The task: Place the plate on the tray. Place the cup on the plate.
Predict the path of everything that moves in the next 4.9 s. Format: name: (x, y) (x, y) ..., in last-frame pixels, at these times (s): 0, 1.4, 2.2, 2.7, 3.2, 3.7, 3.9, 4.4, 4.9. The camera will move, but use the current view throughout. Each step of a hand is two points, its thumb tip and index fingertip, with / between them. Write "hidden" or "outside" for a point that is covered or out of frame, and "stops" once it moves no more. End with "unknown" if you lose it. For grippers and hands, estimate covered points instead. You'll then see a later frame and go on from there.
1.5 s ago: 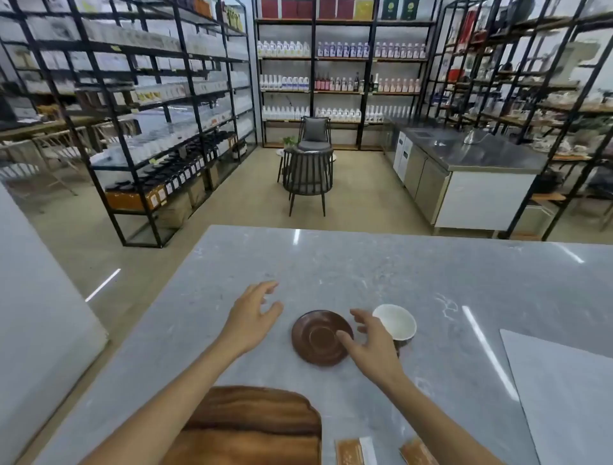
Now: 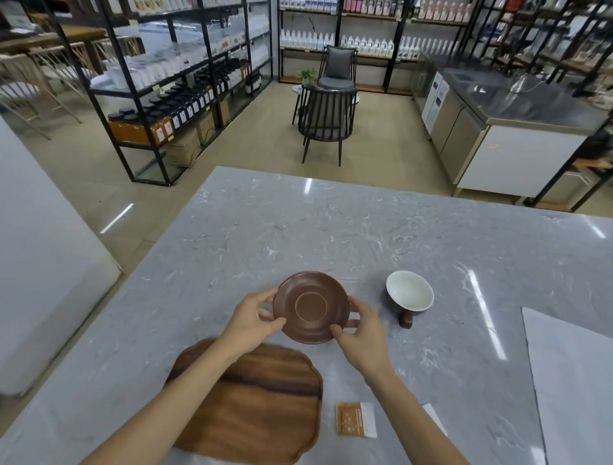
brown saucer plate: (310, 307) (257, 392) (258, 392) (260, 405) stops
brown cup with white interior: (409, 294) (409, 294) (409, 294) (409, 294) (409, 294) (408, 293) (408, 293) (397, 287) (345, 298)
left hand: (284, 319)/(280, 285) (217, 413)/(213, 369) (216, 407)/(214, 372) (277, 338)/(276, 306) (379, 299)/(375, 269) (395, 298)/(395, 276) (395, 299)/(393, 276) (383, 293)/(381, 268) (330, 307)/(327, 277)
right hand: (333, 328)/(342, 296) (278, 426)/(291, 383) (273, 428)/(294, 385) (375, 374)/(380, 358) (414, 322)/(404, 326) (403, 314)/(392, 318) (403, 317)/(397, 320) (393, 313)/(383, 318) (341, 329)/(327, 342)

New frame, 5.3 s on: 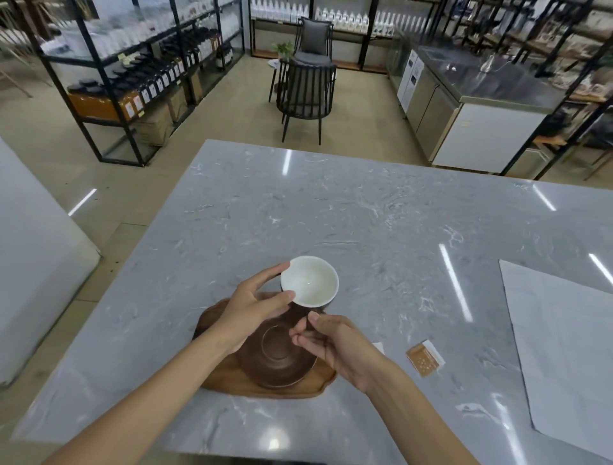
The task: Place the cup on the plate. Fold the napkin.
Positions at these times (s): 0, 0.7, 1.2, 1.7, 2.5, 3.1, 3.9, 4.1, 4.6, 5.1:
brown cup with white interior: (309, 283) (280, 331) (279, 334) (279, 335) (291, 337) stops
white cloth napkin: (565, 360) (565, 360) (565, 360) (565, 360) (565, 360) (565, 360) (571, 362) (565, 354) (566, 355) (514, 337)
left hand: (295, 295)/(290, 265) (262, 344)/(261, 310) (262, 351)/(257, 302) (264, 362)/(263, 308) (322, 321)/(325, 286) (534, 415)/(539, 395) (526, 418)/(538, 417) (540, 435)/(524, 420) outside outside
right hand: (307, 314)/(292, 329) (276, 368)/(254, 384) (298, 358)/(303, 360) (282, 369)/(295, 313) (377, 351)/(383, 322) (582, 428)/(573, 407) outside outside outside outside

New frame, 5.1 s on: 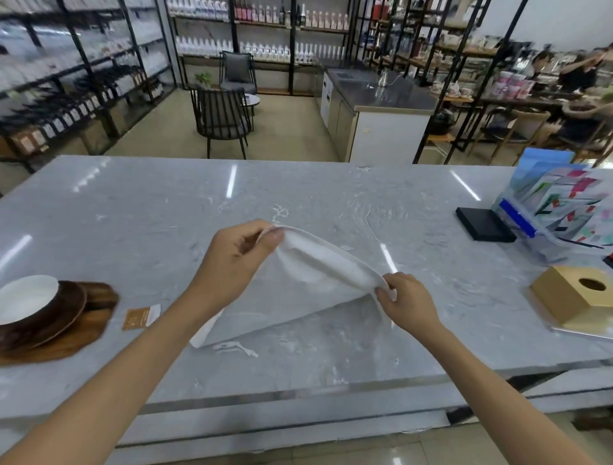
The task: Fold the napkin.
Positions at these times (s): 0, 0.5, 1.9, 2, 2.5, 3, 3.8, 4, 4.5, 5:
white cloth napkin: (292, 283) (301, 205) (302, 313) (301, 317) (304, 326) (304, 325) (304, 319) (305, 313) (319, 316) (323, 311)
left hand: (279, 231)/(280, 250) (232, 124)/(238, 128) (195, 273)/(201, 275) (208, 266)/(211, 268) (234, 256)/(230, 263) (273, 267)/(269, 257) (264, 302)/(251, 280) (274, 317)/(258, 296) (310, 381)/(298, 348) (279, 396)/(281, 374)
right hand: (383, 291)/(386, 298) (430, 161)/(431, 170) (421, 293)/(418, 301) (408, 280)/(405, 290) (378, 269)/(379, 280) (336, 278)/(349, 266) (370, 300)/(378, 281) (372, 278)/(372, 261) (345, 322)/(339, 302) (334, 391)/(323, 381)

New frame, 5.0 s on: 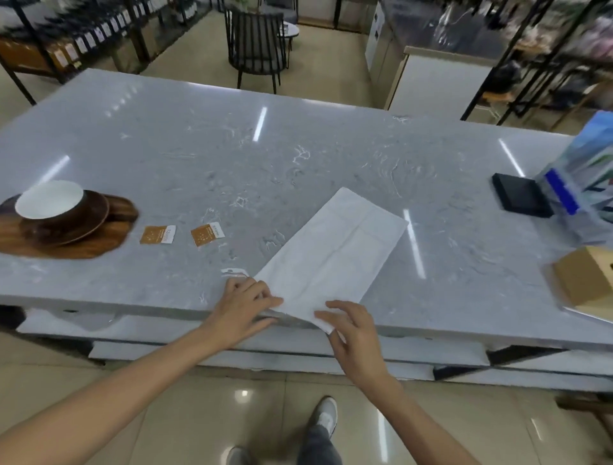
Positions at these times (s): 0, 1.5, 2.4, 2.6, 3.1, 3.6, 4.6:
white cloth napkin: (330, 257) (351, 262) (356, 254) (354, 254) (352, 260) (350, 260) (345, 263)
left hand: (276, 321)/(280, 304) (330, 215)/(327, 217) (322, 278)/(325, 273) (320, 275)/(319, 285) (299, 275)/(297, 280) (346, 258)/(348, 236) (382, 247)/(389, 248)
right hand: (327, 325)/(318, 314) (401, 240)/(404, 234) (368, 304)/(369, 294) (377, 317)/(371, 308) (381, 319)/(381, 317) (354, 255)/(360, 235) (373, 304)/(392, 302)

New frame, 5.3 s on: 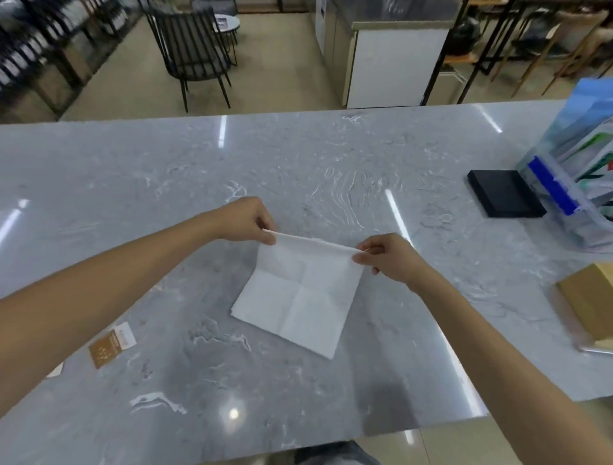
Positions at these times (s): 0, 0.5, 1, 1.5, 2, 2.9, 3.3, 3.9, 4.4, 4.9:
white cloth napkin: (300, 290) (280, 295) (282, 297) (284, 295) (287, 301) (256, 327) (252, 317) (255, 295) stops
left hand: (271, 242)/(274, 243) (228, 278)/(236, 272) (229, 323)/(234, 316) (281, 283)/(277, 257) (280, 297)/(267, 262) (273, 403)/(262, 357) (251, 360)/(254, 333) (237, 303)/(231, 299) (251, 306)/(241, 282) (266, 324)/(241, 286)
right hand: (357, 259)/(359, 258) (338, 288)/(329, 281) (339, 324)/(330, 317) (290, 287)/(292, 261) (299, 297)/(306, 264) (294, 366)/(290, 359) (288, 329)/(283, 322) (275, 280)/(276, 276) (266, 294)/(260, 271) (258, 314)/(257, 271)

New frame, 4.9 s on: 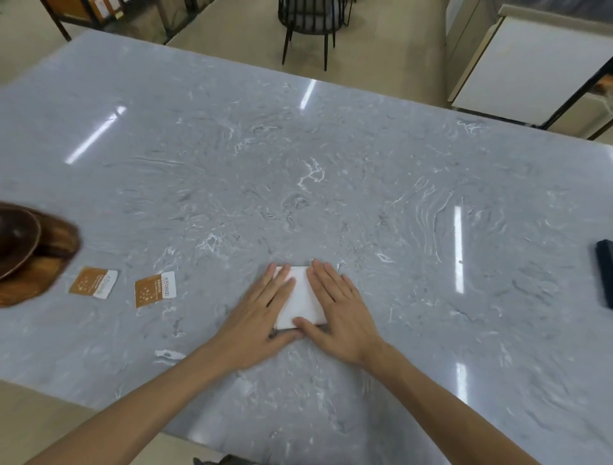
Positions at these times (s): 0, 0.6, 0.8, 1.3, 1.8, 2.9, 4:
white cloth napkin: (300, 297) (301, 283) (301, 274) (306, 267) (307, 267) (30, 414) outside
left hand: (303, 330)/(290, 278) (288, 300)/(291, 286) (284, 266)/(283, 262) (293, 255)/(288, 240) (294, 260)/(279, 230) outside/(29, 389) outside
right hand: (298, 317)/(311, 270) (323, 304)/(315, 287) (326, 270)/(325, 257) (318, 265)/(323, 250) (316, 263)/(339, 246) (32, 419)/(54, 403) outside

